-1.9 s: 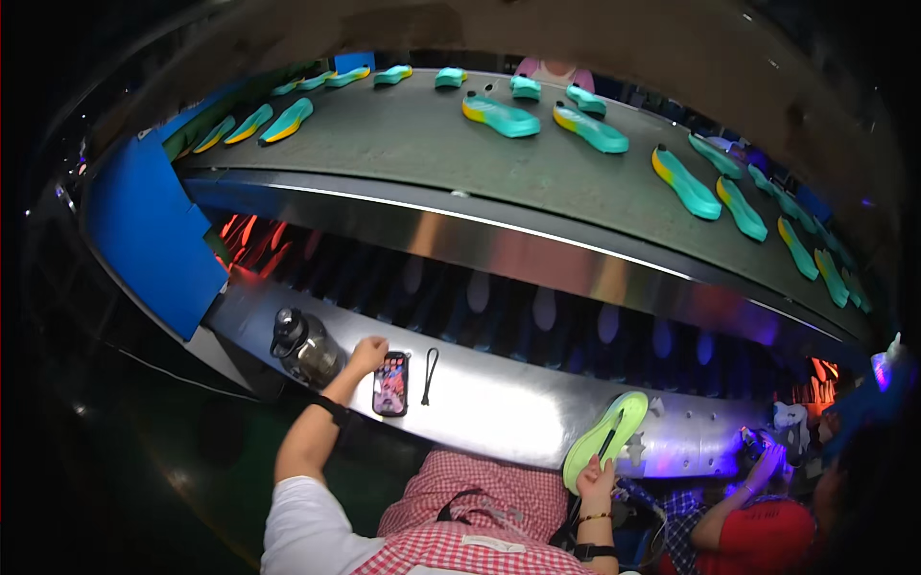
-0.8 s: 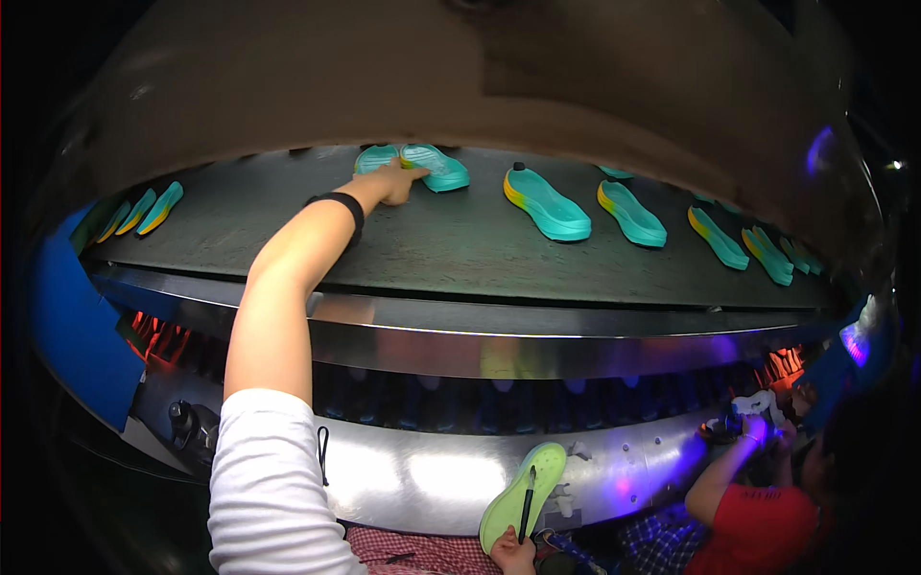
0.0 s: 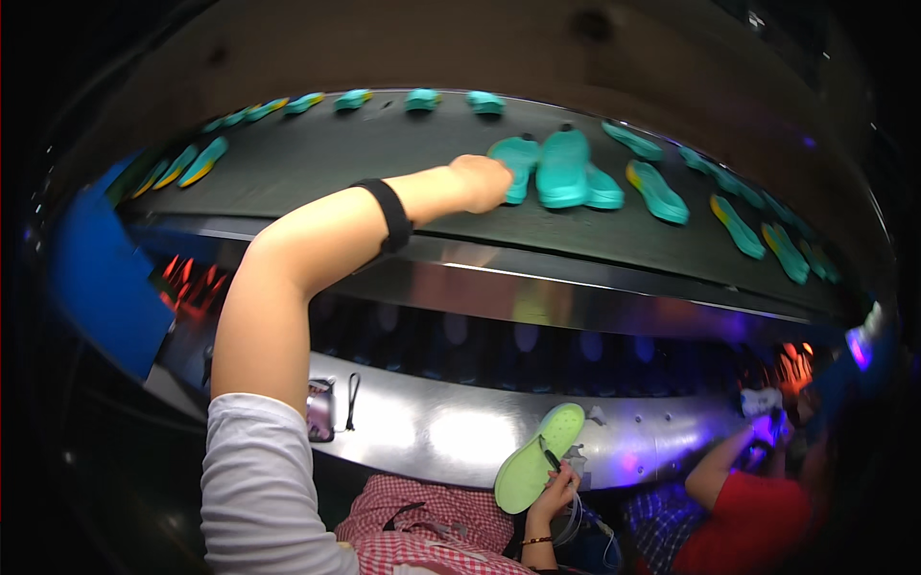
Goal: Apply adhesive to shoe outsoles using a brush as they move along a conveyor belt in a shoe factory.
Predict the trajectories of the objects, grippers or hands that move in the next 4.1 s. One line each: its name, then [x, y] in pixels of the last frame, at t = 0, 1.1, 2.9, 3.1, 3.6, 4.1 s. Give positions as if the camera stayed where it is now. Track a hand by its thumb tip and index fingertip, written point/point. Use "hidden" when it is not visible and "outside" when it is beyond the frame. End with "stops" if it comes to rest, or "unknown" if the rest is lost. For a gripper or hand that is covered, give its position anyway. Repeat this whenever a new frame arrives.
black-handled adhesive brush: [554, 463] [510, 457] [475, 487] [475, 485] [486, 491] [489, 489]
teal and yellow outsole: [512, 167] [449, 459] [428, 453] [414, 432] [379, 412] [377, 410]
left hand: [502, 202]/[502, 187] [416, 416]/[478, 428] [387, 407]/[453, 415] [361, 397]/[437, 397] [315, 390]/[396, 375] [304, 386]/[398, 366]
right hand: [572, 473]/[567, 468] [512, 464]/[510, 445] [463, 488]/[457, 472] [465, 489]/[460, 470] [478, 494]/[477, 477] [483, 497]/[478, 480]

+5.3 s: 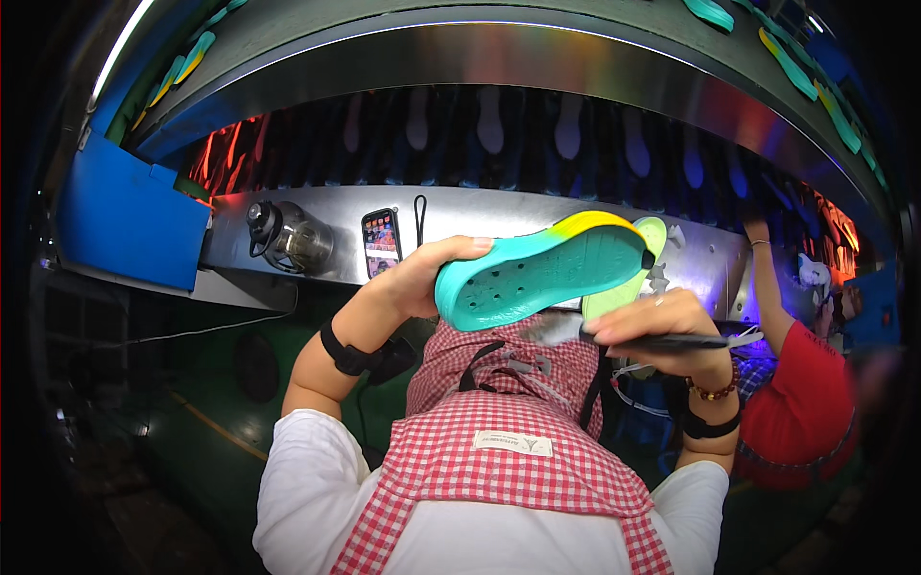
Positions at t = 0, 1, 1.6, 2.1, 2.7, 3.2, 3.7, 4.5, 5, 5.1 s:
black-handled adhesive brush: [626, 338] [582, 360] [589, 359] [594, 284] [594, 293] [587, 336] [607, 349] [601, 276] [549, 278] [543, 298]
teal and yellow outsole: [544, 270] [487, 247] [471, 225] [483, 174] [525, 162] [572, 219] [551, 285] [543, 244] [523, 237] [515, 226]
left hand: [484, 240]/[525, 257] [415, 202]/[505, 190] [385, 193]/[479, 164] [397, 182]/[497, 153] [441, 204]/[487, 153] [512, 205]/[562, 191] [539, 257]/[572, 263] [504, 228]/[543, 216] [502, 221]/[530, 211] [487, 213]/[519, 203]
right hand: [614, 350]/[604, 334] [565, 366]/[562, 353] [574, 371]/[569, 349] [598, 296]/[592, 274] [585, 312]/[578, 288] [573, 355]/[568, 339] [601, 360]/[578, 352] [591, 280]/[582, 262] [534, 288]/[547, 251] [541, 310]/[546, 271]

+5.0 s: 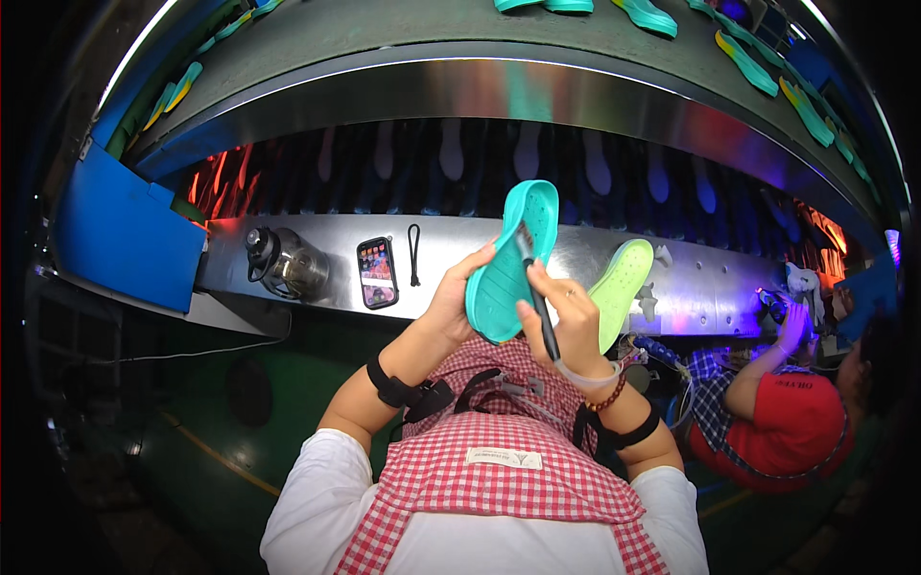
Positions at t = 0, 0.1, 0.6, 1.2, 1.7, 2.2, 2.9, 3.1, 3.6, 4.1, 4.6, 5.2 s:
black-handled adhesive brush: [538, 299] [534, 317] [650, 281] [658, 304] [612, 288] [586, 246] [580, 289] [590, 280] [599, 323] [600, 326] [590, 331] [601, 348]
teal and yellow outsole: [514, 262] [506, 252] [277, 21] [254, 43] stops
teal and yellow outsole: [518, 3] [518, 3] [518, 3] [487, 34] [489, 264] [538, 296] [535, 299] [525, 287] [469, 244] [450, 227] [544, 218] [549, 299]
left hand: [493, 247]/[519, 237] [479, 240]/[508, 230] [312, 31]/[348, 21] [487, 33]/[472, 24] [465, 246]/[514, 247] [486, 257]/[554, 257] [478, 250]/[548, 246] [467, 240]/[541, 238] [385, 231]/[478, 197] [359, 220]/[462, 177] [464, 242]/[518, 233] [504, 274]/[534, 298]
right hand: [525, 309]/[536, 274] [532, 329]/[536, 293] [703, 293]/[666, 277] [667, 312]/[664, 295] [619, 291]/[612, 274] [571, 247]/[571, 237] [561, 296]/[554, 278] [574, 298]/[567, 278] [578, 342]/[573, 320] [579, 346]/[571, 324] [571, 352]/[562, 328] [596, 372]/[581, 359]

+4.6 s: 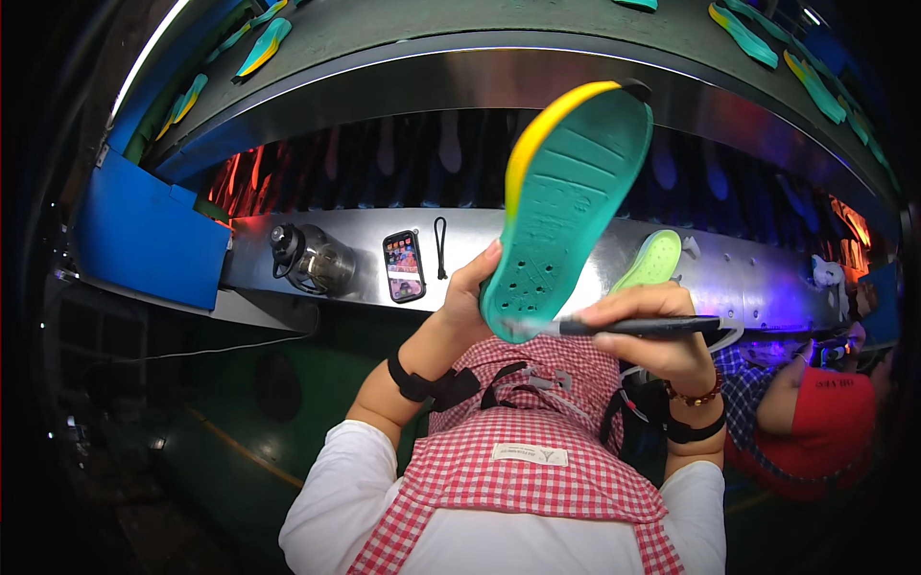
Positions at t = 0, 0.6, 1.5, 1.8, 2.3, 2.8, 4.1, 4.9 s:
black-handled adhesive brush: [612, 326] [622, 344] [636, 365] [609, 296] [591, 353] [612, 310] [599, 347] [639, 305]
teal and yellow outsole: [564, 208] [571, 292] [496, 258] [533, 289] [511, 267] [484, 214] [594, 269] [549, 274]
left hand: [483, 235]/[539, 225] [524, 267]/[556, 291] [415, 209]/[477, 236] [473, 230]/[560, 230] [440, 220]/[541, 205] [404, 178]/[497, 156] [549, 241]/[584, 256] [520, 256]/[547, 261]
right hand: [592, 347]/[583, 323] [617, 368]/[602, 356] [626, 378]/[623, 356] [591, 308]/[588, 287] [568, 365]/[560, 342] [618, 327]/[611, 302] [598, 355]/[584, 340] [639, 324]/[627, 301]

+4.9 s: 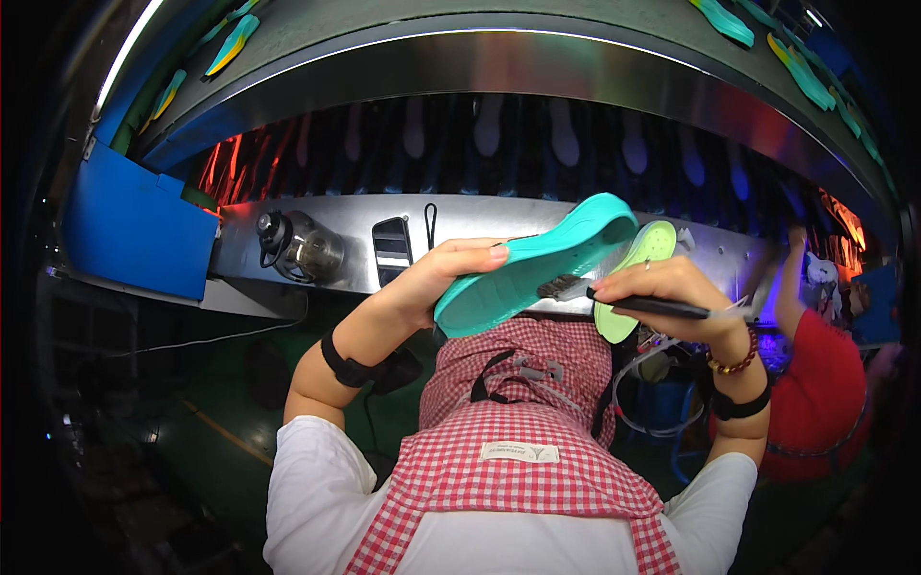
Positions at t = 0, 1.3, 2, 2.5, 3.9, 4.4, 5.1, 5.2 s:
black-handled adhesive brush: [626, 300] [566, 234] [576, 225] [566, 207] [569, 274] [676, 242] [659, 258] [653, 249]
teal and yellow outsole: [535, 267] [546, 226] [538, 215] [527, 226] [507, 210] [248, 31] stops
teal and yellow outsole: hidden hidden hidden hidden outside outside [409, 1] [365, 50]
left hand: [506, 250]/[534, 253] [523, 240]/[539, 217] [520, 231]/[523, 206] [497, 214]/[533, 212] [471, 212]/[512, 208] [263, 36]/[305, 22] [387, 1]/outside [295, 74]/[310, 58]
right hand: [626, 319]/[615, 296] [543, 243]/[546, 250] [558, 215]/[558, 226] [551, 206]/[555, 187] [586, 259]/[563, 259] [726, 243]/[684, 226] [665, 271]/[667, 248] [657, 260]/[656, 240]

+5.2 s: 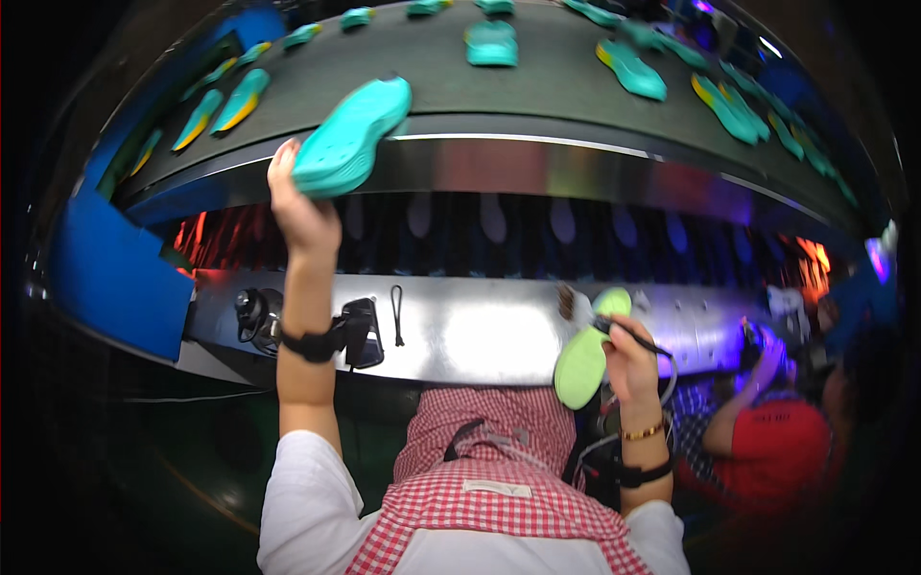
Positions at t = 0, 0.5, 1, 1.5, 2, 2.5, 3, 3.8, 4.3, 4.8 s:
black-handled adhesive brush: [610, 325] [563, 338] [505, 336] [534, 363] [544, 373] [565, 385] [547, 381] [577, 412] [571, 422] [527, 395]
teal and yellow outsole: [350, 138] [466, 339] [490, 347] [489, 362] [454, 323] [420, 303] [483, 273] [515, 366] [485, 349] [478, 353]
left hand: [286, 155]/[300, 141] [416, 326]/[480, 322] [441, 324]/[495, 311] [438, 323]/[505, 312] [381, 315]/[457, 287] [340, 311]/[432, 261] [419, 317]/[487, 290] [467, 352]/[500, 359] [395, 327]/[455, 333] [420, 313]/[498, 308]
right hand: [614, 335]/[612, 316] [564, 339]/[556, 324] [494, 342]/[494, 323] [514, 372]/[509, 353] [531, 388]/[526, 367] [554, 402]/[551, 382] [538, 392]/[530, 373] [575, 429]/[559, 419] [567, 436]/[556, 428] [523, 397]/[515, 383]

